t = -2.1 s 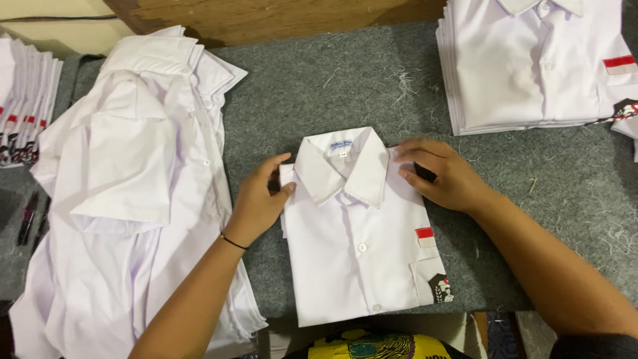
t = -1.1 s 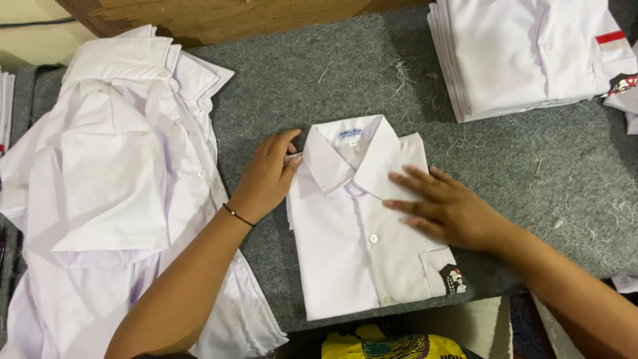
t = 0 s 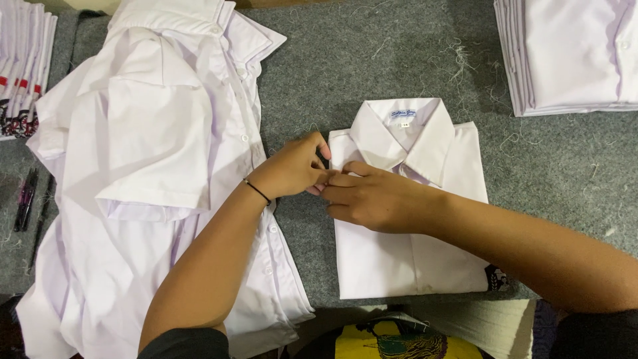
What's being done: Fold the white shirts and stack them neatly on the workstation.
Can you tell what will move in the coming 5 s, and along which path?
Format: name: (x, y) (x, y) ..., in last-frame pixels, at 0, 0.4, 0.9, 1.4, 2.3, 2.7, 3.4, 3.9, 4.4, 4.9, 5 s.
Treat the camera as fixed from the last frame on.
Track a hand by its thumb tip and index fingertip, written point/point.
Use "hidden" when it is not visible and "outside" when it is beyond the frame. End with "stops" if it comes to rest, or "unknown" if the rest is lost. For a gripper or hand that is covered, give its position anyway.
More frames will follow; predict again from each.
left hand: (333, 176)/(329, 158) (334, 179)/(332, 159) (332, 180)/(334, 173) (335, 174)/(331, 165) (358, 121)/(351, 123) (368, 102)/(357, 123) (362, 87)/(355, 120) (368, 87)/(362, 116) (370, 89)/(360, 116) (428, 171)/(440, 132) (427, 173)/(437, 133)
right hand: (340, 207)/(336, 210) (335, 215)/(337, 217) (341, 226)/(336, 222) (403, 166)/(401, 157) (401, 169)/(395, 161) (402, 171)/(394, 162) (402, 172)/(394, 160) (450, 101)/(442, 104) (457, 95)/(443, 116) (444, 95)/(445, 117) (444, 94)/(445, 116)

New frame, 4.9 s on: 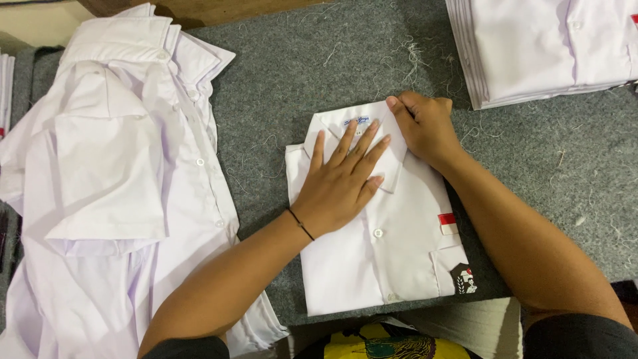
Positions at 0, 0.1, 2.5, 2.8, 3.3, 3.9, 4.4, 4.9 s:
folded white collared shirt: (375, 211) (375, 210) (368, 212) (367, 210) (374, 210) (379, 225) (563, 56) outside
left hand: (379, 177)/(387, 137) (378, 179)/(384, 138) (296, 196)/(281, 161) (304, 197)/(268, 160) (309, 189)/(305, 173) (304, 219)/(306, 190) (453, 42)/(432, 7) outside
right hand: (392, 97)/(397, 118) (392, 96)/(398, 118) (376, 158)/(364, 135) (401, 147)/(414, 118) (425, 165)/(434, 160) (452, 205)/(438, 170) outside outside

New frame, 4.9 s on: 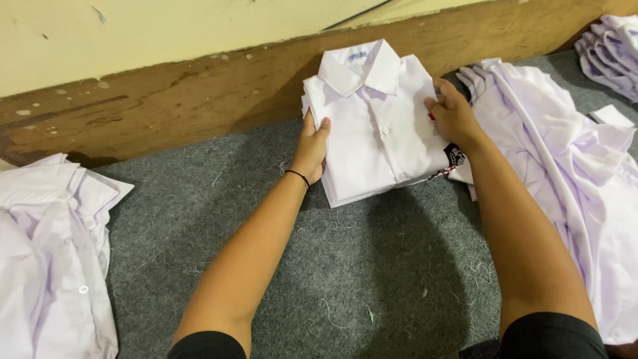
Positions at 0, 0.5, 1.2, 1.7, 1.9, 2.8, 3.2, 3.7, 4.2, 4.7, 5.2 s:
left hand: (326, 114)/(314, 101) (323, 122)/(307, 106) (368, 127)/(345, 98) (301, 107)/(298, 97) (303, 111)/(301, 102) (252, 109)/(242, 123) (318, 117)/(313, 106) (382, 177)/(363, 141) (378, 209)/(374, 168) (327, 266)/(325, 225) outside
right hand: (424, 99)/(426, 81) (426, 103)/(434, 82) (360, 108)/(362, 81) (361, 109)/(365, 83) (360, 110)/(365, 82) (357, 107)/(363, 86) (341, 115)/(353, 89) (353, 116)/(349, 92) (347, 123)/(351, 92) (342, 170)/(345, 137) (273, 284)/(267, 251)

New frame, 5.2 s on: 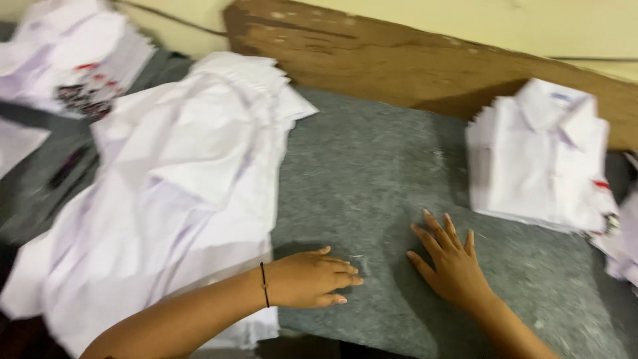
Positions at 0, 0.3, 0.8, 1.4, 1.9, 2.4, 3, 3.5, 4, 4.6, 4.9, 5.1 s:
white short-sleeved shirt with badge: (179, 194) (179, 194) (227, 219) (243, 217) (289, 219) (321, 269) (575, 337) (412, 277) (413, 290) (437, 246) (395, 255) (398, 254)
left hand: (343, 298)/(356, 281) (268, 225)/(276, 200) (226, 177)/(222, 180) (327, 298)/(328, 305) (292, 251)/(285, 203) (373, 291)/(366, 220) (527, 296)/(551, 275) (332, 183)/(343, 184) (336, 256)/(324, 191) (285, 274)/(287, 246) (266, 271)/(261, 228) (267, 260)/(251, 203)
right hand: (410, 256)/(414, 228) (330, 230)/(328, 219) (260, 145)/(266, 148) (305, 165)/(303, 162) (428, 226)/(424, 217) (535, 301)/(535, 289) outside (357, 356)/(338, 301) (469, 279)/(491, 253) (566, 129)/(589, 126) (455, 200)/(456, 184) (400, 265)/(400, 252)

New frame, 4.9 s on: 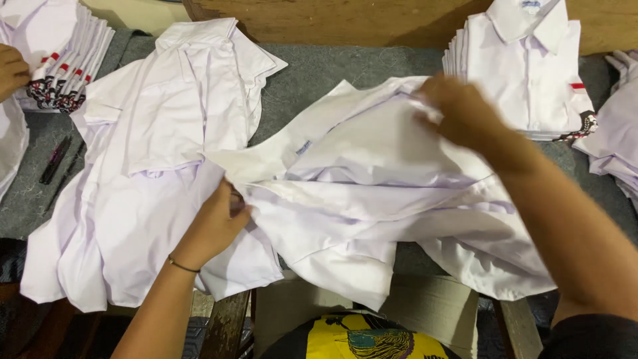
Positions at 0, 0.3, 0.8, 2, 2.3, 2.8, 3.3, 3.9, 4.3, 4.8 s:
white short-sleeved shirt with badge: (384, 189) (388, 186) (385, 187) (394, 214) (404, 218) (411, 216) (397, 208) (392, 227) (410, 201) (409, 225)
left hand: (250, 214)/(238, 177) (249, 204)/(217, 150) (273, 208)/(284, 199) (223, 229)/(222, 217) (240, 238)/(225, 190) (229, 198)/(224, 193) (222, 189)/(211, 182) (247, 205)/(226, 176) (220, 183)/(211, 176) (249, 203)/(225, 170)
right hand: (420, 112)/(420, 96) (378, 187)/(379, 176) (444, 233)/(462, 227) (627, 198)/(617, 196) (629, 200)/(635, 197) outside/(631, 190) (615, 179)/(618, 178) (529, 248)/(513, 238) outside (577, 196)/(562, 216)

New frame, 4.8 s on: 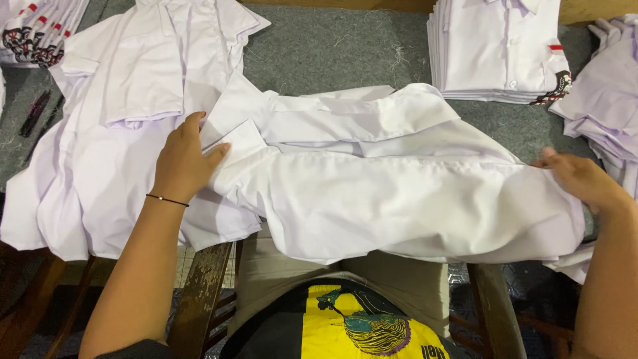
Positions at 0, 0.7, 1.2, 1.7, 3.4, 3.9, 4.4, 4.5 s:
white short-sleeved shirt with badge: (384, 175) (400, 161) (396, 168) (394, 156) (386, 164) (384, 175) (382, 188) (381, 182)
left hand: (225, 148)/(202, 116) (226, 140)/(207, 125) (233, 145)/(221, 125) (212, 141)/(202, 116) (213, 133)/(193, 105) (222, 145)/(213, 113) (205, 158)/(219, 153) (207, 157)/(225, 143)

